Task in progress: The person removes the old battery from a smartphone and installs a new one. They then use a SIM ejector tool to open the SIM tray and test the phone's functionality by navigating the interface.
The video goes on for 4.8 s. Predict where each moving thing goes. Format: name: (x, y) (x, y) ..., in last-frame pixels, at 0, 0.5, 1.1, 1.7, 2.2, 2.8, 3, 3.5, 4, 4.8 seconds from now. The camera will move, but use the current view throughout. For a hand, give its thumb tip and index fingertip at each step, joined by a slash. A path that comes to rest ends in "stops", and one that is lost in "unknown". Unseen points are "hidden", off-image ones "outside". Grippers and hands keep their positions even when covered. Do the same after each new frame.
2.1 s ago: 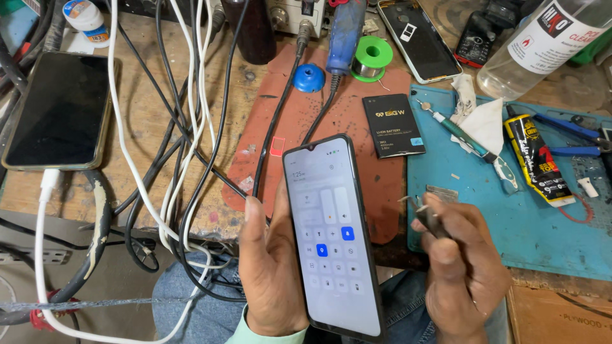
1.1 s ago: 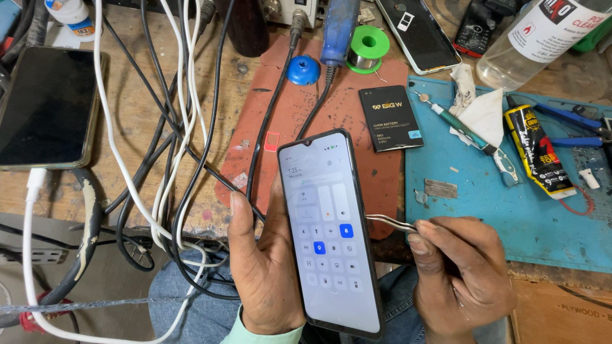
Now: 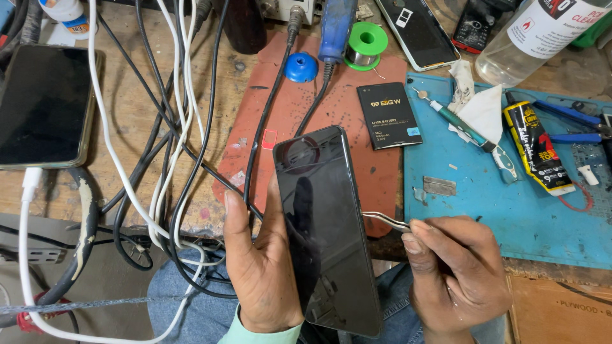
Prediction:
black smartphone with orange battery: (327, 230) (327, 230) (327, 231) (323, 231) (326, 231) (328, 230) (332, 225) (336, 220) (330, 219) (274, 214)
curved metal tweezers: (408, 227) (411, 225) (409, 227) (402, 227) (408, 227) (431, 202) (438, 182) (435, 177) (435, 179) (495, 181)
left hand: (223, 202)/(254, 164) (222, 201)/(254, 164) (224, 203)/(253, 164) (220, 202)/(248, 165) (217, 200)/(250, 164) (222, 202)/(266, 164) (232, 199)/(293, 162) (245, 203)/(300, 151) (227, 206)/(300, 160) (136, 220)/(236, 154)
right hand: (405, 233)/(421, 222) (410, 231)/(426, 219) (408, 235)/(424, 224) (399, 234)/(414, 220) (406, 234)/(422, 224) (432, 222)/(454, 203) (433, 212)/(454, 197) (430, 210)/(448, 193) (429, 211)/(445, 194) (478, 196)/(495, 178)

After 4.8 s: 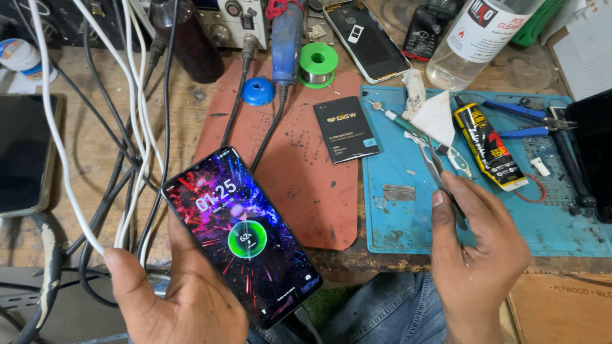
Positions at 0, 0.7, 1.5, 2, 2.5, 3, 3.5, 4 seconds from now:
black smartphone with orange battery: (243, 235) (250, 230) (251, 231) (252, 231) (250, 227) (254, 237) (259, 233) (229, 273)
left hand: (104, 256)/(197, 181) (125, 250)/(207, 173) (124, 251)/(213, 168) (126, 250)/(210, 173) (130, 251)/(211, 177) (135, 252)/(214, 177) (144, 246)/(214, 174) (170, 303)/(241, 188)
right hand: (436, 197)/(449, 178) (437, 191)/(446, 184) (301, 269)/(357, 242) (235, 295)/(330, 251) (225, 255)/(310, 245) (369, 206)/(394, 241) (360, 209)/(387, 242) (366, 282)/(360, 282)

